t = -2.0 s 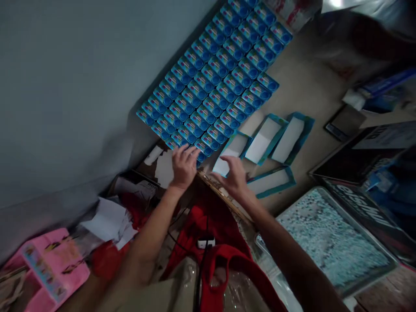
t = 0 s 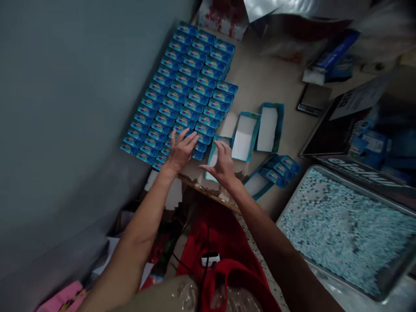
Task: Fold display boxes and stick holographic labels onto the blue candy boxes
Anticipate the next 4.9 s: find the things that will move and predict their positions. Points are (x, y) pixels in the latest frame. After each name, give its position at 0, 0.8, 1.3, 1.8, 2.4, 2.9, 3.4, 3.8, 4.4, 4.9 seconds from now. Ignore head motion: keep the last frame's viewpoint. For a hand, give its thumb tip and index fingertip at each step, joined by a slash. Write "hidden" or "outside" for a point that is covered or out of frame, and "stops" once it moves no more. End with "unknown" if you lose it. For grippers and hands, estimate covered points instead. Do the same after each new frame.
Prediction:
teal display tray: (263, 180) (263, 180) (270, 174) (264, 175) stops
bunch of blue candy boxes: (203, 143) (241, 185) (262, 187) (260, 182) stops
bunch of blue candy boxes: (212, 119) (212, 119) (212, 119) (212, 119) (208, 121) (229, 124) (278, 106) (286, 106) stops
bunch of blue candy boxes: (224, 95) (224, 95) (224, 95) (224, 95) (224, 95) (224, 95) (224, 95) (224, 95) (240, 103) (254, 113)
left hand: (194, 145)/(198, 137) (218, 181)/(218, 169) (259, 193)/(261, 179) (242, 161)/(239, 150) (201, 127)/(207, 114) (205, 149)/(209, 146) (252, 144)/(254, 147) (255, 146)/(258, 146) (220, 150)/(219, 145) (236, 151)/(235, 153)
right hand: (203, 162)/(214, 142) (231, 194)/(246, 175) (256, 193)/(261, 180) (244, 179)/(262, 160) (198, 136)/(206, 108) (226, 139)/(234, 102) (271, 121)/(285, 87) (261, 115)/(276, 81) (233, 116)/(252, 80) (249, 126)/(264, 94)

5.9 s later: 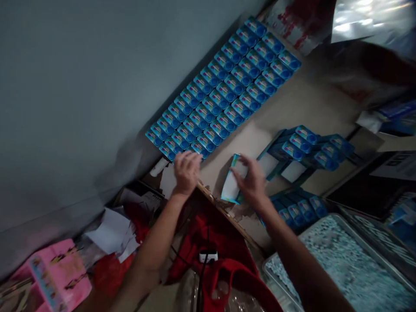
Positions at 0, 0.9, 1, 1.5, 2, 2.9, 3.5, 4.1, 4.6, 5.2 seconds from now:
teal display tray: (299, 169) (299, 169) (299, 169) (299, 169) (310, 165) (315, 165) stops
teal display tray: (234, 179) (234, 179) (234, 179) (234, 179) (234, 179) (234, 179) (234, 179) (232, 171) (228, 169) (224, 172)
bunch of blue candy boxes: (203, 146) (197, 154) (196, 154) (311, 186) (320, 171) (313, 172) stops
bunch of blue candy boxes: (221, 128) (221, 128) (221, 128) (221, 128) (221, 128) (221, 128) (208, 141) (277, 165) (273, 162) (273, 162)
bunch of blue candy boxes: hidden (234, 118) (234, 118) (234, 118) (234, 118) (234, 118) (234, 118) (234, 118) (234, 118) (226, 121)
left hand: (205, 163)/(208, 155) (185, 158)/(190, 148) (183, 157)/(189, 146) (234, 173)/(234, 167) (284, 168)/(296, 157) (204, 142)/(208, 133) (197, 140)/(202, 134) (223, 167)/(225, 156) (216, 164)/(221, 154) (210, 169)/(208, 154)
right hand: (234, 168)/(244, 152) (184, 160)/(193, 146) (183, 163)/(191, 145) (286, 190)/(320, 175) (301, 178)/(319, 161) (203, 162)/(222, 147) (199, 148)/(209, 127) (269, 175)/(281, 157) (260, 167)/(287, 148) (214, 127)/(241, 113)

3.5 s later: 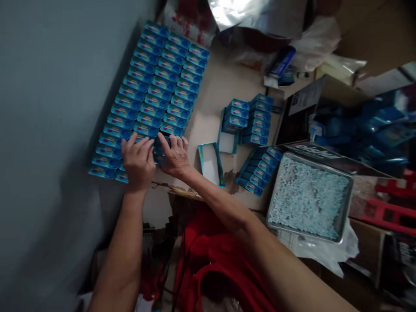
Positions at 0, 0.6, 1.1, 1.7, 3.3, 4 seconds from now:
teal display tray: (211, 165) (204, 165) (200, 166) (196, 169) stops
bunch of blue candy boxes: (166, 149) (234, 140) (230, 139) stops
bunch of blue candy boxes: (176, 121) (176, 121) (176, 121) (173, 123) (199, 151) (199, 151)
left hand: (154, 152)/(157, 145) (195, 166)/(191, 156) (187, 167)/(186, 156) (184, 174)/(174, 162) (180, 178)/(173, 170) (174, 182)/(171, 177)
right hand: (162, 160)/(160, 135) (233, 152)/(233, 133) (223, 149)/(233, 124) (166, 134)/(183, 112) (186, 132)/(195, 99) (176, 106)/(182, 80)

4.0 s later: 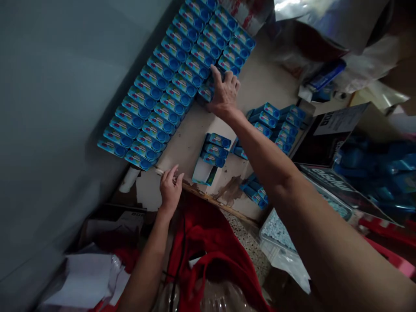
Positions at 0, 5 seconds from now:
teal display tray: (209, 166) (253, 126)
bunch of blue candy boxes: (216, 149) (259, 116)
bunch of blue candy boxes: (213, 87) (248, 135)
left hand: (181, 173)/(178, 166) (257, 133)/(240, 135)
right hand: (203, 93)/(216, 66) (254, 95)/(252, 106)

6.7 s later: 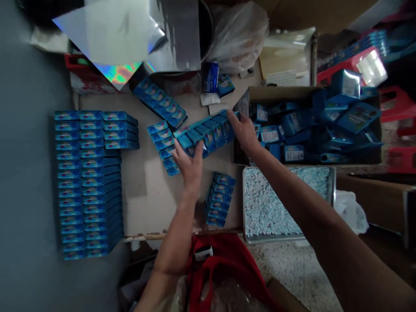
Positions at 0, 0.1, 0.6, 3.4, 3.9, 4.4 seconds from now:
teal display tray: (204, 150) (204, 148) (206, 139) hidden (209, 172) (209, 172)
bunch of blue candy boxes: (206, 143) (207, 144) (216, 146) hidden (220, 160) (220, 160)
bunch of blue candy boxes: (201, 150) (201, 147) (198, 127) hidden (200, 162) (200, 162)
white die-cut display box sheet: hidden hidden hidden (159, 249) (164, 240) (172, 227)

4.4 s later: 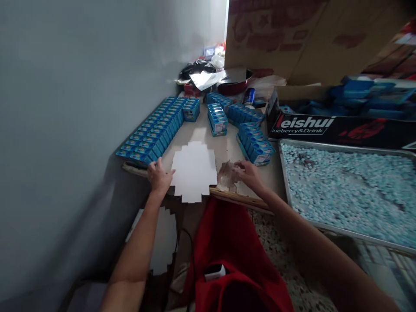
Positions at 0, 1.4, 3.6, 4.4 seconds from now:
left hand: (174, 167)/(164, 157) (184, 153)/(186, 146) (209, 164)/(203, 162) (206, 172)/(202, 170)
right hand: (232, 166)/(232, 165) (223, 151)/(220, 146) unknown

